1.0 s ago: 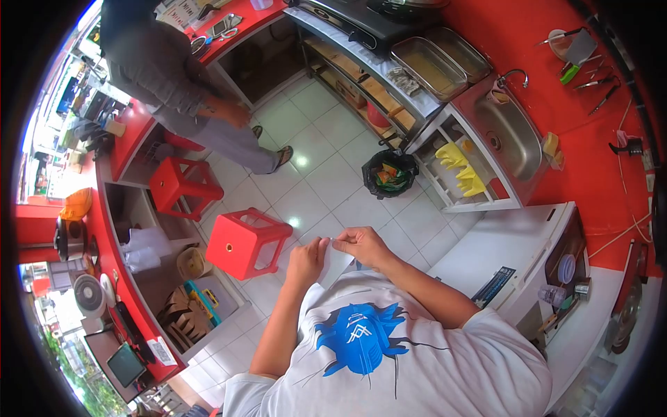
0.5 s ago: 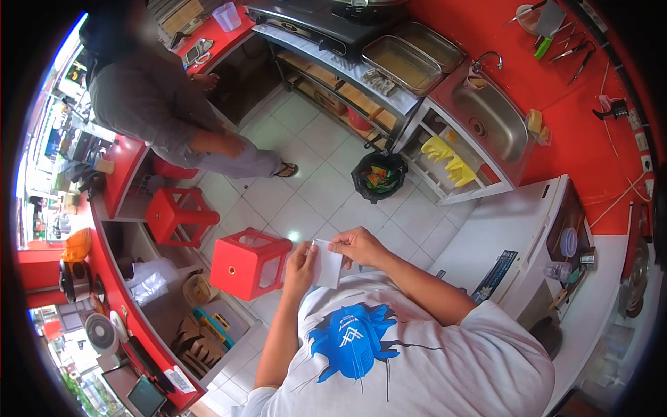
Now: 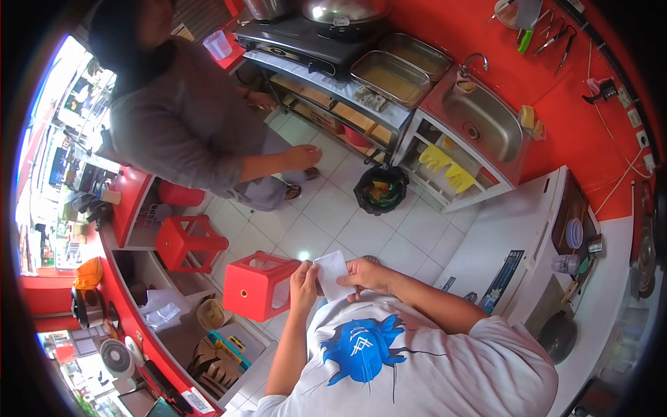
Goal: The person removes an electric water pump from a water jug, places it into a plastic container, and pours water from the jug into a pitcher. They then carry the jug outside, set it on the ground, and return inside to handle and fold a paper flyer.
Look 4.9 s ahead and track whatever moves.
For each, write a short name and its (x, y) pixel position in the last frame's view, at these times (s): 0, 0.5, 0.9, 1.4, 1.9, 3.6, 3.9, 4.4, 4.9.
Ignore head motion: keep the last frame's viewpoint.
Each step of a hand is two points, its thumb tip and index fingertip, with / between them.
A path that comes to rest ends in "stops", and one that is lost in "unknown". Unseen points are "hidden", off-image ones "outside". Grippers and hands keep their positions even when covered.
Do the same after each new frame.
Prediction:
folded white paper flyer: (332, 275) (296, 297) (274, 312) (288, 307) (313, 333) (304, 366) (321, 370) (315, 373) (297, 372)
left hand: (313, 265)/(318, 273) (277, 286)/(283, 295) (255, 303)/(260, 311) (278, 311)/(281, 307) (297, 332)/(306, 329) (296, 370)/(296, 368) (316, 371)/(316, 366) (305, 371)/(306, 368) (287, 368)/(288, 366)
right hand: (336, 281)/(333, 283) (300, 302)/(302, 305) (277, 317)/(281, 319) (290, 313)/(292, 313) (323, 327)/(316, 327) (306, 366)/(303, 357) (323, 374)/(322, 368) (315, 375)/(315, 369) (296, 374)/(296, 366)

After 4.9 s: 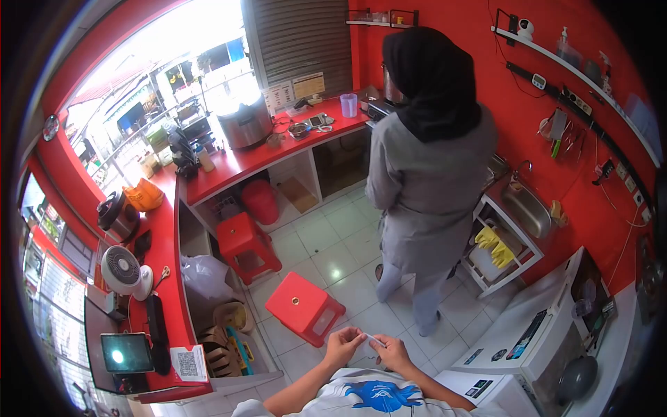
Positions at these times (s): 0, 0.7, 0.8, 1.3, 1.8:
folded white paper flyer: (371, 343) (439, 346) (441, 340) (417, 263) (525, 128)
left hand: (364, 335)/(363, 336) (437, 338)/(430, 343) (442, 337)/(427, 345) (417, 262)/(412, 268) (527, 127)/(520, 126)
right hand: (371, 343)/(369, 340) (443, 339)/(439, 343) (445, 335)/(440, 337) (535, 195)/(533, 196) (579, 109)/(579, 103)

